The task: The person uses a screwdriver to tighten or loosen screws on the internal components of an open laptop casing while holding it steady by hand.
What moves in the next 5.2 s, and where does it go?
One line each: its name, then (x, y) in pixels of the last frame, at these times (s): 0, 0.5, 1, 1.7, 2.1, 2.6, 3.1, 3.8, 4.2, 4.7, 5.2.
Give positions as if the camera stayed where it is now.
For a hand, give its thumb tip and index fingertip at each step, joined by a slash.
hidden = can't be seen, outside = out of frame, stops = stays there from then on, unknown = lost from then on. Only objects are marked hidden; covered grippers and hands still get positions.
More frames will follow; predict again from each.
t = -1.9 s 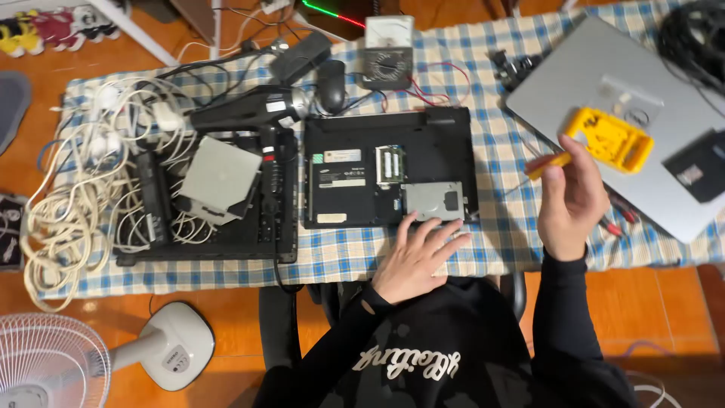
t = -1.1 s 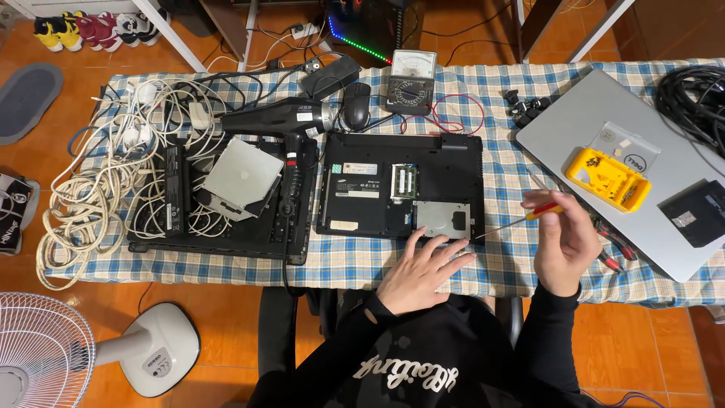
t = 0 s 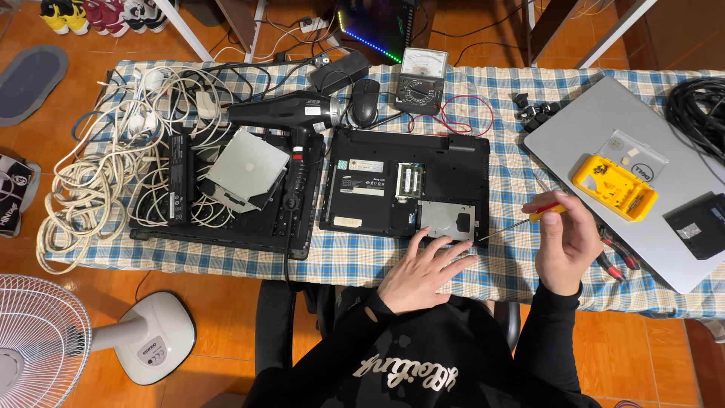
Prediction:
right hand: (547, 215)/(553, 196) (551, 215)/(558, 192) (552, 214)/(559, 191) (550, 213)/(556, 192) (551, 214)/(557, 193) (546, 221)/(557, 196) (536, 217)/(552, 197) (535, 218)/(549, 201) (532, 217)/(549, 204) (532, 218)/(555, 204) (538, 224)/(557, 202)

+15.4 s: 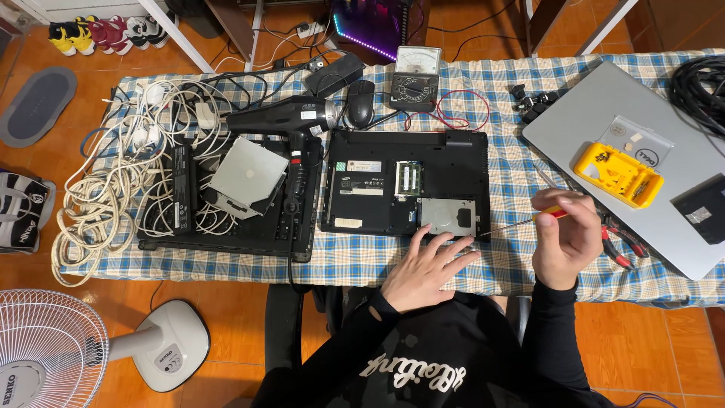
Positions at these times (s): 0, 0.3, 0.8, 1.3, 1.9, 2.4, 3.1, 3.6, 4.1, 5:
right hand: (541, 215)/(557, 202) (548, 217)/(561, 196) (558, 217)/(565, 195) (549, 215)/(562, 194) (539, 215)/(558, 202) (539, 215)/(559, 204) (551, 217)/(563, 195) (547, 215)/(560, 196) stops

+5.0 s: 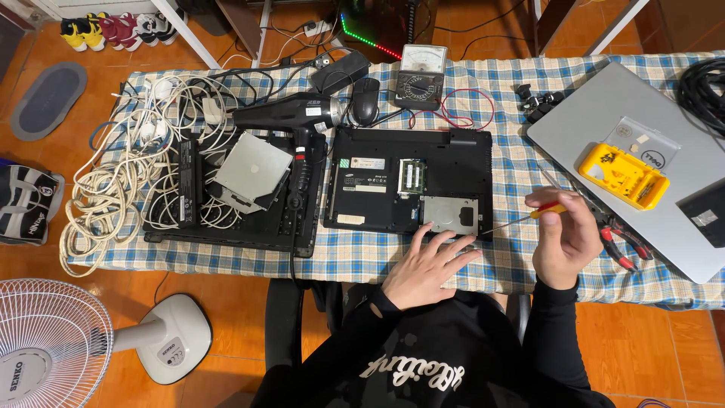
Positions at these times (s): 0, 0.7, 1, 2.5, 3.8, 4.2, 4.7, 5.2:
right hand: (545, 213)/(555, 196) (539, 213)/(559, 195) (540, 213)/(561, 197) (555, 213)/(568, 193) (545, 213)/(567, 202) (550, 213)/(574, 196) (545, 212)/(566, 202) (544, 213)/(564, 200)

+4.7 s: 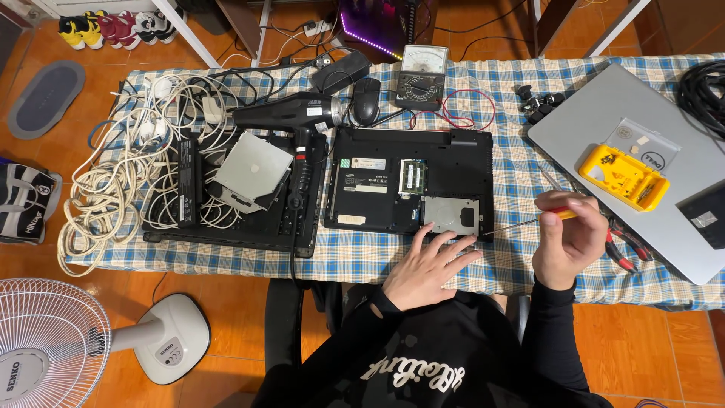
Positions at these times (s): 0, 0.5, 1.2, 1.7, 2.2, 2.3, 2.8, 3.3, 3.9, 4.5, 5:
right hand: (546, 213)/(567, 203) (545, 214)/(565, 201) (546, 213)/(566, 194) (552, 214)/(569, 189) (553, 211)/(568, 188) (554, 212)/(572, 183) (550, 213)/(564, 184) (549, 214)/(564, 190) stops

